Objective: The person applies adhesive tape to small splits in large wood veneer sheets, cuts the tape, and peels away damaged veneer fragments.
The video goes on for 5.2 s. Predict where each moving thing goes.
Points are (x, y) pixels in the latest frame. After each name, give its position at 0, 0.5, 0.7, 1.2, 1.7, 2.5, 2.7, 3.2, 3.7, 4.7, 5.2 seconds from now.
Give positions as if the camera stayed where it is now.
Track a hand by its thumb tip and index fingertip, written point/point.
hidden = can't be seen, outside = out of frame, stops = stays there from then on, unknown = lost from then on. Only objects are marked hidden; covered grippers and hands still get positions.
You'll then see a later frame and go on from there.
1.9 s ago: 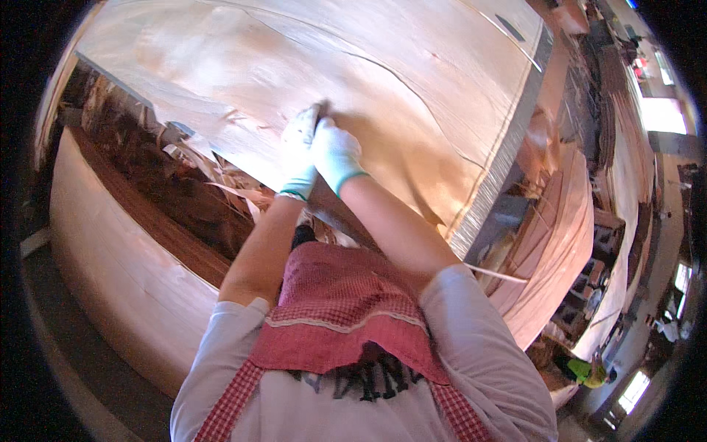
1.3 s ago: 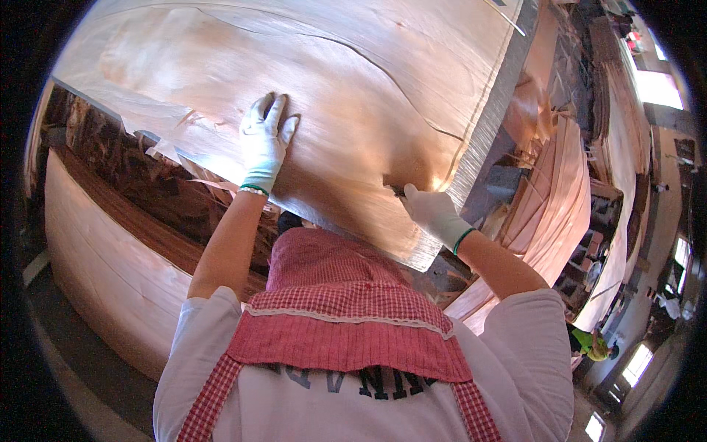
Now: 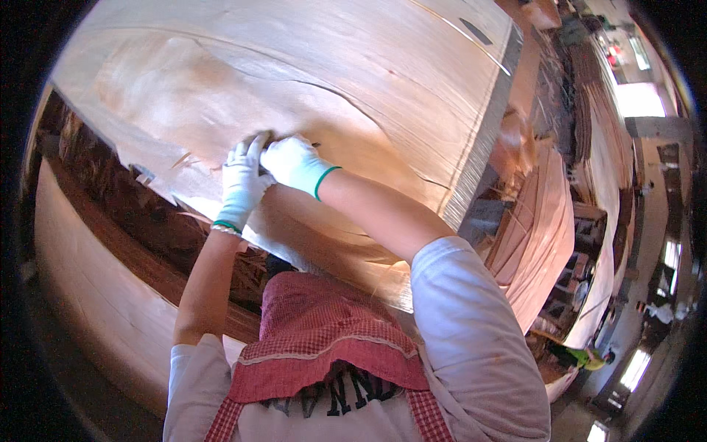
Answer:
black utility knife: (268, 148) (385, 163) (422, 189) (487, 245) (402, 214) (400, 216) (397, 215) (433, 174) (431, 90) (403, 87) (415, 100)
long curled veneer piece: (260, 144) (260, 144) (260, 144) (260, 144) (236, 140) outside outside (275, 18) (274, 31) (231, 14) (238, 12)
left hand: (267, 177)/(261, 134) (334, 162)/(331, 135) (347, 167)/(350, 140) (348, 164)/(350, 139) (253, 147)/(237, 139) outside outside (288, 52)/(290, 46) (210, 154)/(220, 155) (370, 76)/(370, 82) (352, 52)/(362, 47)
right hand: (275, 164)/(278, 162) (388, 169)/(399, 167) (417, 187)/(428, 186) (479, 246)/(484, 245) (398, 223)/(410, 219) (394, 224)/(402, 217) (393, 225)/(402, 221) (425, 174)/(427, 174) (420, 68)/(432, 83) (394, 56)/(390, 56) (426, 54)/(418, 51)

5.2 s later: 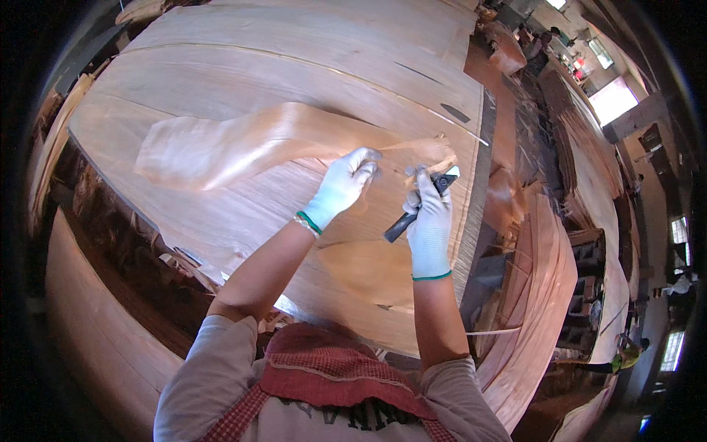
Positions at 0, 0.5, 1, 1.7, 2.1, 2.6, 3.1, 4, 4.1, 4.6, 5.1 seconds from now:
black utility knife: (422, 206) (444, 230) (437, 244) (433, 315) (396, 300) (402, 298) (472, 353) (503, 320) (504, 306) (520, 262) (540, 194)
long curled veneer piece: (282, 133) (287, 136) (287, 146) (282, 138) (297, 145) stops
small narrow veneer scrap: hidden hidden hidden (189, 166) (173, 228) (173, 228) (173, 228) (173, 228) (173, 228) hidden hidden
left hand: (370, 167)/(376, 160) (434, 196)/(432, 180) (417, 230)/(423, 215) (190, 171)/(181, 172) (293, 263)/(292, 254) (366, 319)/(377, 306) (368, 308)/(370, 301) (484, 229)/(487, 224) (504, 220)/(506, 214) (467, 187)/(467, 187) (453, 194)/(451, 181)
right hand: (426, 171)/(420, 169) (434, 208)/(427, 211) (421, 245)/(421, 253) (424, 313)/(423, 313) (387, 307)/(394, 303) (395, 303)/(400, 303) (467, 347)/(464, 347) (498, 320)/(495, 324) (500, 306)/(497, 311) (517, 258)/(513, 262) (537, 193)/(534, 196)

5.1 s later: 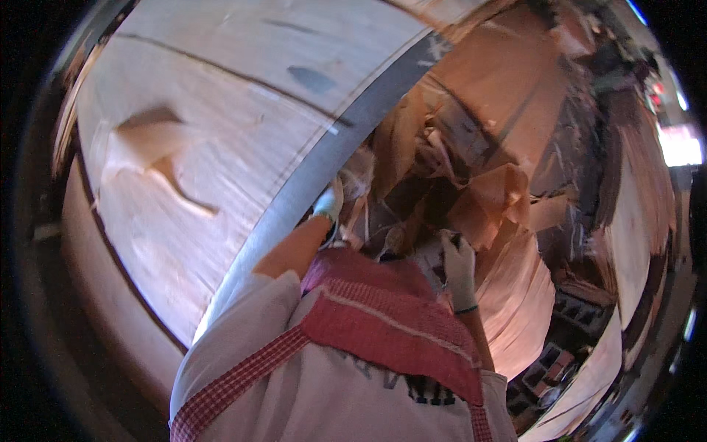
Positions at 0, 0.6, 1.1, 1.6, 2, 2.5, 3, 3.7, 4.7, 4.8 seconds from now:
black utility knife: (455, 242) (445, 215) (448, 222) (440, 217) (432, 212) (435, 204) (415, 168) (331, 215) (195, 108) (166, 145)
oval veneer patch: (162, 272) (162, 272) (162, 272) (162, 272) (162, 272) (162, 272) (162, 272) (162, 272) (174, 277) (183, 278)
white adhesive tape strip: hidden hidden hidden (434, 210) (422, 209) (387, 198) (365, 196) (275, 339) (254, 155) (215, 155)
left hand: (333, 195)/(333, 177) (340, 192)/(339, 179) (348, 186)/(345, 183) (399, 224)/(398, 220) (424, 218)/(416, 216) (423, 212)/(417, 201) (314, 226)/(311, 225) (254, 390)/(257, 390) (148, 262)/(142, 259) (141, 253)/(133, 252)
right hand: (447, 237)/(442, 240) (437, 210)/(433, 213) (437, 221)/(436, 223) (468, 207)/(470, 206) (433, 220)/(432, 209) (430, 205)/(428, 200) (400, 174)/(400, 170) (320, 221)/(323, 214) (194, 124)/(198, 123) (167, 155)/(170, 150)

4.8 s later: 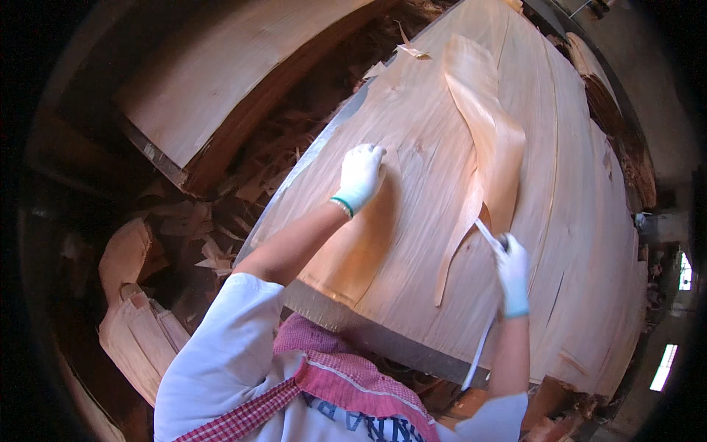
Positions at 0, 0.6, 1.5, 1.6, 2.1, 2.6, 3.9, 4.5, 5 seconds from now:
black utility knife: (504, 243) (422, 165) (344, 200) (343, 198) (371, 179) (374, 250) (425, 265) (504, 261) (484, 282)
white adhesive tape strip: (492, 315) (413, 176) (447, 277) (450, 276) (358, 183) (399, 263) (414, 295) (474, 276) hidden
left hand: (382, 168)/(383, 154) (391, 170)/(401, 156) (326, 232)/(324, 212) (325, 228)/(325, 208) (330, 205)/(338, 184) (304, 212)/(309, 194) (380, 301)/(382, 277) (354, 249)/(352, 236) (284, 245)/(275, 239)
right hand: (495, 243)/(496, 243) (406, 166)/(414, 170) (325, 205)/(335, 212) (329, 207)/(340, 210) (356, 185)/(363, 187) (354, 253)/(361, 255) (410, 268)/(415, 269) (491, 264)/(491, 263) (424, 398)/(411, 397)

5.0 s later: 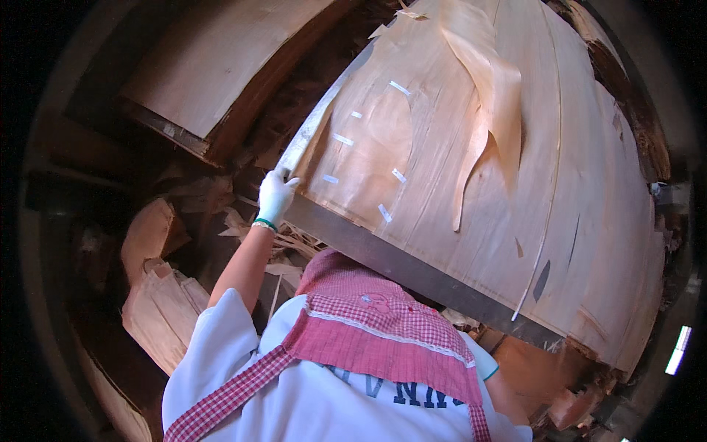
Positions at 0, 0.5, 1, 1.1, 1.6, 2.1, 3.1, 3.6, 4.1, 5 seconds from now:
black utility knife: (484, 187) (455, 202) (501, 166) (514, 171) (431, 172) (524, 274) (597, 395) (576, 390) (576, 390) (528, 356)
long curled veneer piece: (495, 88) (495, 88) (495, 88) (495, 88) (495, 88) (485, 61) (619, 313) (580, 341) (572, 321) (550, 271)
oval veneer patch: (370, 155) hidden hidden hidden (387, 148) (378, 154) stops
large pale veneer sheet: (442, 116) (446, 134) (482, 120) (483, 118) (458, 118) (478, 183) stops
jagged veneer fragment: hidden (358, 191) (381, 148) (364, 148) (241, 155) hidden hidden hidden hidden hidden
left hand: (300, 176)/(291, 173) (394, 108)/(397, 115) (388, 224)/(394, 200) (379, 220)/(384, 198) (243, 200)/(240, 189) (206, 173)/(210, 178) (515, 285)/(518, 283) (512, 276)/(517, 264) (554, 279)/(548, 272) (528, 234)/(527, 220)
right hand: (442, 328)/(429, 330) (427, 222)/(454, 188) (483, 148)/(493, 143) (492, 148)/(501, 148) (422, 179)/(429, 163) (488, 123)/(494, 125) (594, 386)/(594, 386) (572, 386)/(576, 384) (571, 388)/(574, 386) (525, 349)/(524, 350)

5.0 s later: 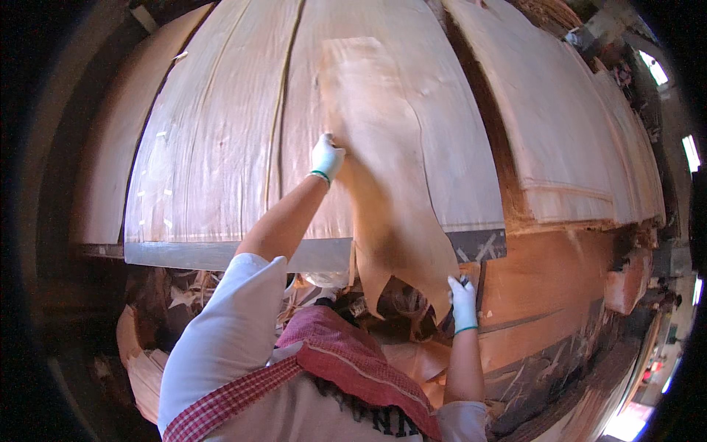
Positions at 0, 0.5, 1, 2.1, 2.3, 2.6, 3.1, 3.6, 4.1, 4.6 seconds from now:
black utility knife: (463, 282) (463, 279) (417, 257) (418, 240) (440, 240) (488, 273) (448, 302) (410, 301) (393, 261) (462, 285)
long curled veneer piece: (381, 166) (375, 163) (372, 150) stops
pointed veneer offcut: hidden hidden hidden (418, 264) (418, 264) (418, 264) (433, 329) hidden hidden hidden
left hand: (340, 150)/(332, 139) (338, 132)/(331, 120) (386, 226)/(400, 208) (398, 224)/(410, 216) (413, 222)/(430, 217) (410, 223)/(428, 219) (413, 222)/(430, 213) (415, 221)/(432, 209) (413, 221)/(431, 209) (411, 220)/(426, 210)
right hand: (450, 276)/(453, 277) (454, 277)/(456, 278) (421, 264)/(428, 262) (419, 243)/(427, 240) (447, 243)/(453, 243) (474, 277)/(482, 279) (433, 306)/(440, 307) (399, 302)/(412, 299) (382, 267)/(390, 264) (469, 276)/(460, 276)

